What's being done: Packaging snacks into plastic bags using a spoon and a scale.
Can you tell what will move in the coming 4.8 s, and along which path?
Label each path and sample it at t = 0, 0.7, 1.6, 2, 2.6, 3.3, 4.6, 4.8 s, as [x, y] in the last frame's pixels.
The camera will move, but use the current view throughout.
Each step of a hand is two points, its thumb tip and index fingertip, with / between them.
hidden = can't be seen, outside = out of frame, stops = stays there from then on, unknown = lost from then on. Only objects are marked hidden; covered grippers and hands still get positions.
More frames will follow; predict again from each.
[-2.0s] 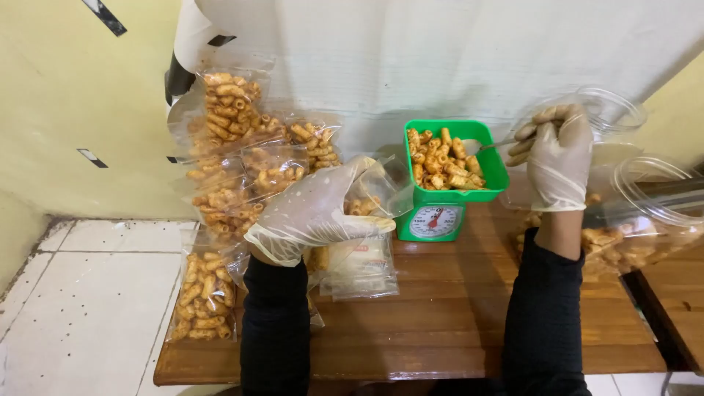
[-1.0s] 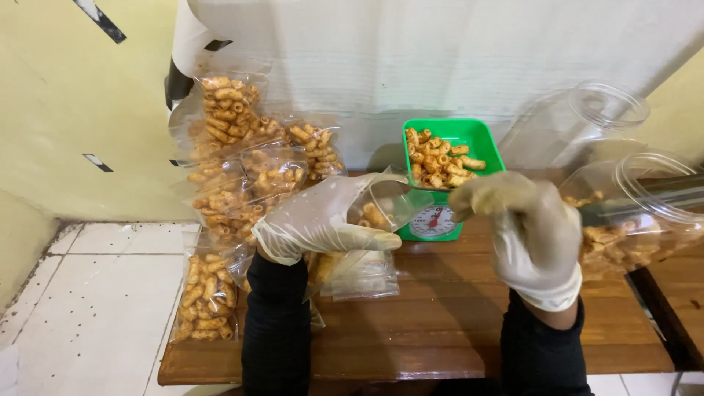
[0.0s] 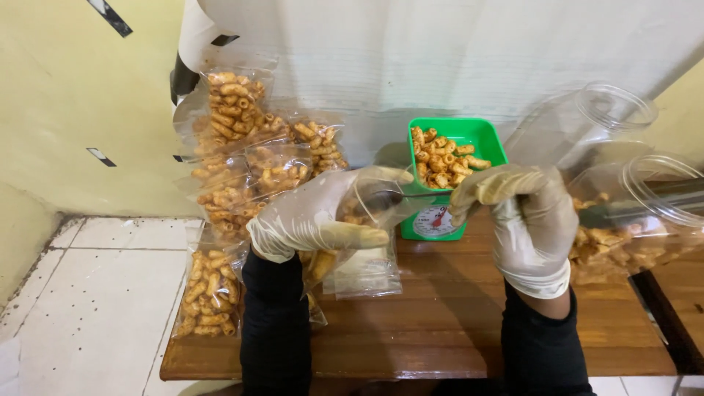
metal spoon: [420, 195] [409, 206] [431, 193] [443, 177] [501, 142] [506, 151] [505, 160] [507, 152]
clear plastic snack bag: [361, 224] [360, 235] [366, 233] [369, 216] [350, 196] [350, 198] [355, 203] [355, 203]
left hand: [387, 239]/[416, 182] [385, 247]/[425, 184] [373, 219]/[434, 168] [382, 240]/[422, 152] [355, 227]/[372, 134] [387, 223]/[382, 136] [389, 226]/[388, 150] [390, 226]/[393, 153]
right hand: [501, 197]/[489, 201] [470, 190]/[470, 194] [502, 149]/[502, 149] [534, 152]/[536, 147] [543, 138]/[524, 134] [567, 120]/[560, 118] [554, 132]/[556, 125] [557, 130]/[563, 124]

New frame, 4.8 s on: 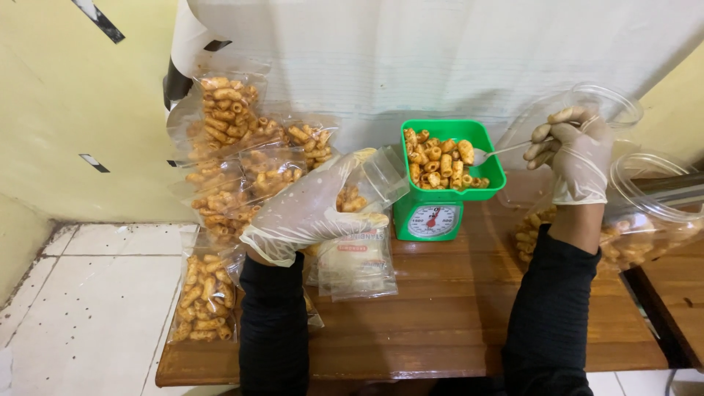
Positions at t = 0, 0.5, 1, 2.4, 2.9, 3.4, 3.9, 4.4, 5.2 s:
metal spoon: [502, 151] [494, 155] [437, 174] [440, 194] [528, 132] [495, 168] [500, 162] [494, 164] [417, 189]
clear plastic snack bag: [352, 202] [356, 206] [359, 211] [365, 216] [343, 196] [343, 199] [344, 202] [351, 202] [362, 213]
left hand: [386, 224]/[388, 152] [393, 230]/[391, 157] [384, 250]/[418, 160] [385, 256]/[410, 169] [369, 220]/[372, 140] [366, 222]/[368, 139] [373, 224]/[372, 149] [380, 226]/[379, 152] [394, 244]/[412, 171]
right hand: [550, 127]/[555, 122] [567, 129]/[571, 122] [531, 200]/[532, 189] [544, 198]/[551, 198] [635, 117]/[602, 128] [550, 130]/[543, 121] [553, 129]/[554, 122] [538, 132]/[542, 124] [492, 186]/[487, 189]

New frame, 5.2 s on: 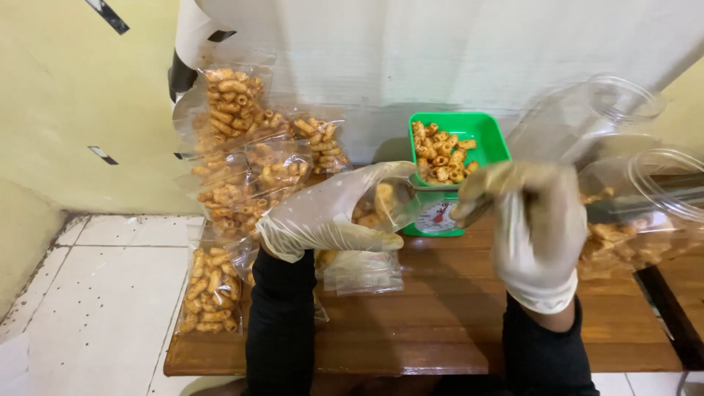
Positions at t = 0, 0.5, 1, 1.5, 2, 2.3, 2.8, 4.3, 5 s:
metal spoon: [427, 188] [416, 207] [417, 194] [435, 192] [441, 196] [490, 156] [508, 152] [435, 204] [442, 206]
clear plastic snack bag: [370, 211] [362, 220] [363, 223] [358, 223] [368, 221] [357, 201] [343, 175] [376, 221] [373, 227]
left hand: [402, 244]/[422, 169] [378, 258]/[424, 174] [371, 238]/[421, 169] [367, 223]/[390, 187] [384, 253]/[424, 174] [385, 231]/[400, 140] [385, 201]/[361, 106] [405, 250]/[441, 180] [382, 248]/[432, 163]
right hand: [507, 187]/[501, 189] [521, 202]/[521, 190] [506, 184]/[504, 188] [533, 168]/[544, 171] [537, 175]/[542, 176] [635, 142]/[621, 150] [578, 118]/[574, 101] [518, 209]/[509, 220] [560, 193]/[553, 200]

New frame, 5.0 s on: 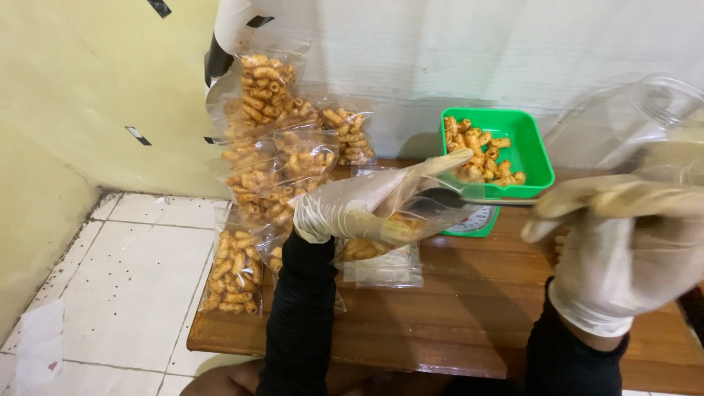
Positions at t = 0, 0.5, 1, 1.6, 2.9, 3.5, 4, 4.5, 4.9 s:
metal spoon: [479, 201] [473, 200] [461, 203] [565, 145] [548, 139] [450, 184] [492, 213] [500, 195] [475, 197]
clear plastic snack bag: [405, 218] [400, 219] [400, 219] [371, 154] [397, 188] [400, 199] [411, 216] [408, 217] [406, 222]
left hand: [416, 240]/[469, 156] [420, 220]/[463, 154] [429, 227]/[449, 195] [411, 176]/[386, 76] [432, 223]/[431, 150] [421, 233]/[452, 154] [395, 255]/[476, 179] [405, 230]/[471, 168] [400, 224]/[474, 178]
right hand: [612, 195]/[603, 201] [583, 186]/[600, 184] [561, 187]/[562, 193] [637, 124]/[632, 108] [624, 117]/[633, 108] [540, 184]/[542, 183] [649, 270]/[581, 274] [669, 219]/[643, 223] [657, 190]/[604, 205]

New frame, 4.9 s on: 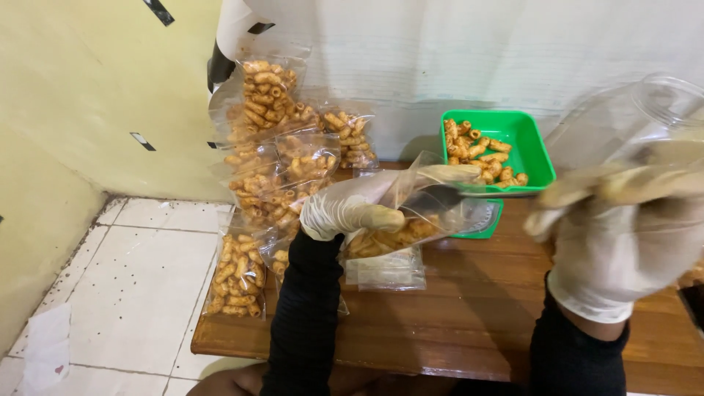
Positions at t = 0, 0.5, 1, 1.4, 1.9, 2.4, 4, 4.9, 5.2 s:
metal spoon: [477, 195] [449, 203] [440, 203] [494, 181] [535, 197] [483, 207] [613, 137] [530, 151] [523, 147]
clear plastic snack bag: [408, 220] [405, 221] [402, 221] [405, 216] [407, 207] [413, 212] [385, 191] [389, 187] [395, 190]
left hand: [403, 222]/[476, 176] [414, 226]/[471, 175] [415, 226]/[469, 176] [406, 218]/[460, 171] [423, 224]/[457, 169] [448, 232]/[463, 174] [413, 222]/[433, 142] [418, 217]/[423, 151] [421, 223]/[423, 165]
right hand: [660, 185]/[607, 200] [525, 206]/[516, 202] [501, 192]/[504, 199] [650, 187]/[580, 191] [669, 246]/[628, 270] [591, 187]/[585, 234] outside/[692, 159] [593, 106]/[600, 108] [586, 118]/[593, 109]

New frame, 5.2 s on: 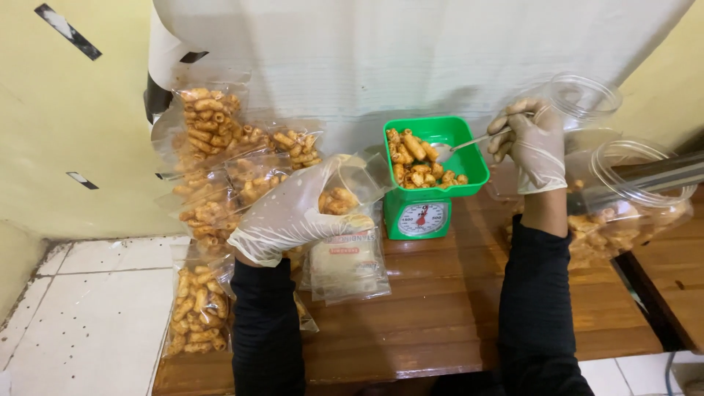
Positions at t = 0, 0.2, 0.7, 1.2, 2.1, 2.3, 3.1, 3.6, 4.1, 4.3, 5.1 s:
metal spoon: [461, 146] [475, 139] [402, 176] [424, 206] [414, 205] [401, 210] [471, 130] [455, 152] [457, 150] [467, 146] [457, 151]
clear plastic snack bag: [339, 200] [341, 200] [346, 204] [346, 217] [340, 219] [344, 218] [331, 199] [336, 207] stops
left hand: [366, 229]/[363, 173] [371, 226]/[367, 166] [375, 230]/[378, 184] [344, 244]/[388, 186] [339, 243]/[387, 190] [349, 247]/[386, 193] [360, 224]/[363, 158] [361, 232]/[354, 183] [363, 244]/[354, 177] [360, 239]/[353, 177] [363, 239]/[357, 184]
right hand: [509, 115]/[514, 107] [529, 107]/[536, 104] [483, 154]/[483, 156] [548, 218]/[538, 227] [533, 209]/[516, 221] [502, 210]/[499, 211] [523, 105]/[526, 101] [499, 114]/[500, 108] [502, 112]/[505, 105] [513, 113]/[518, 105] [522, 122]/[525, 114]

